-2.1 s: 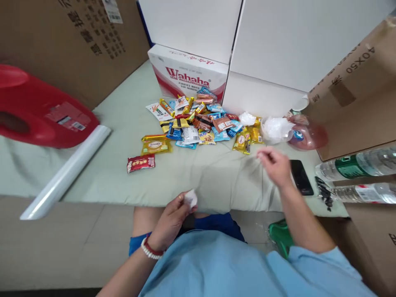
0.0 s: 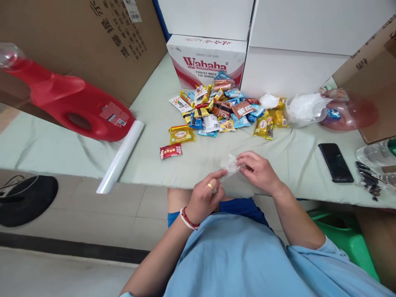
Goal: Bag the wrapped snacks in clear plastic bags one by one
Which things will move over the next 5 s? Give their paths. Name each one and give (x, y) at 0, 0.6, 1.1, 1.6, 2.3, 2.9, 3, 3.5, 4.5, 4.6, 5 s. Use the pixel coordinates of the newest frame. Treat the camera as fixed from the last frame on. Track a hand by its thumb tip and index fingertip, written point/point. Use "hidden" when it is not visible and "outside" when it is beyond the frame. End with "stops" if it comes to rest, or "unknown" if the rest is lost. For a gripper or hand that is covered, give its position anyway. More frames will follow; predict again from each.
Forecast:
clear plastic bag: (231, 166) (238, 174) (232, 180) (239, 179) (224, 171) (231, 168) (231, 167) (230, 168) (229, 166) (231, 168) (223, 164)
left hand: (225, 188)/(219, 193) (230, 178)/(226, 175) (219, 163)/(215, 168) (218, 177)/(217, 171) (196, 158)/(194, 164) (199, 155)/(197, 163) (199, 155)/(200, 164) (204, 161)/(200, 165) (201, 152)/(215, 153) (205, 153)/(219, 155) (191, 143)/(201, 142)
right hand: (240, 169)/(235, 168) (248, 184)/(241, 185) (239, 182)/(240, 170) (254, 158)/(257, 162) (241, 179)/(244, 180) (269, 156)/(273, 159) (272, 153)/(268, 157) (261, 166)/(262, 160) (257, 173)/(252, 167) (251, 174)/(245, 164) (246, 171)/(249, 171)

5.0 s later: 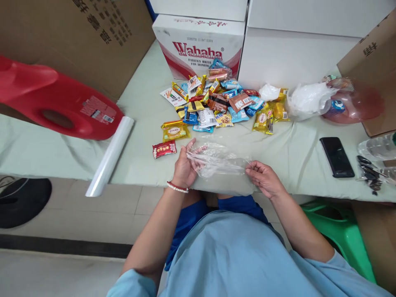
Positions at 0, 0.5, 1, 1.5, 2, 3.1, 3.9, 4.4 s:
clear plastic bag: (220, 163) (230, 160) (231, 153) (228, 152) (234, 160) (237, 166) (234, 160) hidden
left hand: (184, 141)/(196, 139) (206, 151)/(208, 153) (208, 147)/(210, 154) (204, 143)/(204, 148) (211, 148)/(208, 143) (224, 185)/(225, 157) (218, 184)/(212, 153) unknown
right hand: (245, 170)/(247, 169) (259, 169)/(262, 169) (233, 174)/(229, 169) (243, 179)/(238, 180) (220, 194)/(217, 192) (260, 164)/(264, 159) (254, 110)/(256, 99) (257, 108)/(261, 104)

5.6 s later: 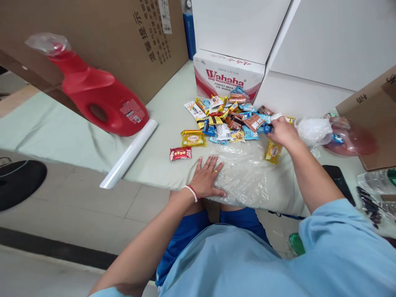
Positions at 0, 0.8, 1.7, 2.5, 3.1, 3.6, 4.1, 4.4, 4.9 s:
clear plastic bag: (241, 173) (239, 175) (235, 178) (233, 178) (233, 179) (234, 175) (236, 162) (233, 163) (232, 161)
dark blue snack packet: (265, 129) (247, 152) (234, 170) (234, 170) (231, 171) (236, 170) (236, 170) (236, 170) (240, 169)
dark blue snack packet: (209, 130) (209, 130) (209, 130) (232, 159) (231, 166) (237, 167) (237, 167) (237, 167) (240, 165)
left hand: (226, 197)/(223, 163) (228, 186)/(221, 161) (220, 198)/(218, 164) (221, 185)/(218, 162) (221, 186)/(217, 161) (211, 197)/(221, 186) (210, 162)/(208, 166) (193, 154)/(192, 150) (235, 175)/(243, 170)
right hand: (266, 134)/(270, 127) (245, 156)/(248, 150) (226, 155)/(227, 146) (241, 160)/(236, 163) (234, 174)/(227, 161) (257, 207)/(252, 195) (262, 166)/(261, 170) (263, 157)/(262, 156) (237, 153)/(235, 149)

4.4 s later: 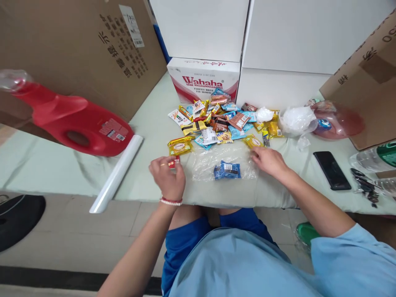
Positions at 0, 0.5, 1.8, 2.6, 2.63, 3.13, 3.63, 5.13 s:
clear plastic bag: (224, 164) (222, 163) (214, 174) (226, 169) (227, 168) (227, 171) (211, 174) (326, 127)
dark blue snack packet: (227, 172) (231, 170) (216, 175) (224, 171) (224, 171) (227, 172) (211, 175) (326, 128)
dark blue snack packet: (227, 168) (230, 165) (216, 172) (224, 168) (224, 168) (226, 169) (211, 173) (325, 125)
left hand: (179, 163)/(178, 160) (226, 177)/(234, 170) (199, 180)/(204, 182) (215, 167)/(218, 167) (217, 167)/(221, 166) (221, 177)/(225, 174) (203, 173)/(206, 165) (209, 184)/(213, 181)
right hand: (252, 154)/(251, 153) (227, 153)/(224, 150) (224, 176)/(218, 175) (225, 184)/(215, 179) (226, 184)/(215, 180) (238, 166)/(239, 168) (217, 166)/(214, 167) (321, 117)/(325, 121)

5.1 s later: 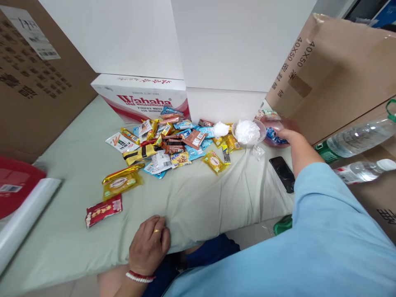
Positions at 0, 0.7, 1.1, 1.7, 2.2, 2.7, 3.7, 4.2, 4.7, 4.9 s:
clear plastic bag: (259, 153) (258, 155) (199, 213) (186, 229) (185, 229) (185, 221) (178, 233) (182, 227) (178, 221) (175, 230)
left hand: (164, 225)/(168, 219) (163, 225)/(168, 221) (203, 228)/(198, 217) (184, 228)/(184, 228) (178, 224)/(177, 229) (158, 225)/(158, 229) (176, 238)/(160, 210) (154, 234)/(156, 234) (148, 237)/(148, 238) (154, 238)/(152, 240)
right hand: (270, 128)/(274, 130) (257, 159)/(256, 159) (197, 219)/(204, 222) (193, 225)/(197, 222) (193, 226)/(196, 213) (208, 226)/(210, 223) (194, 229)/(191, 222) (197, 212)/(204, 210) (201, 193)/(201, 193) (163, 223)/(174, 211)

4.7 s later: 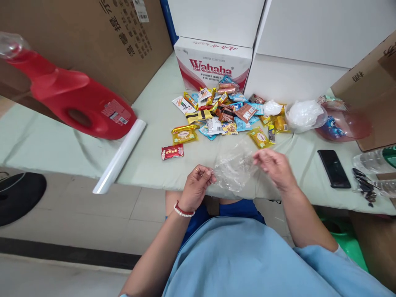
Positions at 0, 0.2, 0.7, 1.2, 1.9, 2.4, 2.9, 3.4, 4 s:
clear plastic bag: (234, 169) (231, 175) (226, 177) (236, 185) (231, 175) (231, 173) (229, 168) (233, 169) (231, 172)
left hand: (213, 172)/(208, 175) (216, 174)/(211, 178) (197, 176)/(195, 164) (229, 187)/(223, 167) (210, 178)/(202, 160) (204, 150)/(206, 161) (206, 147)/(205, 158) (222, 162)/(222, 157) (219, 168)/(218, 153)
right hand: (257, 153)/(251, 156) (223, 167)/(227, 163) (256, 176)/(259, 178) (247, 175)/(247, 174) (247, 160)/(246, 163) (259, 160)/(260, 162) (230, 170)/(224, 163) (219, 197)/(211, 185) (236, 162)/(232, 152)

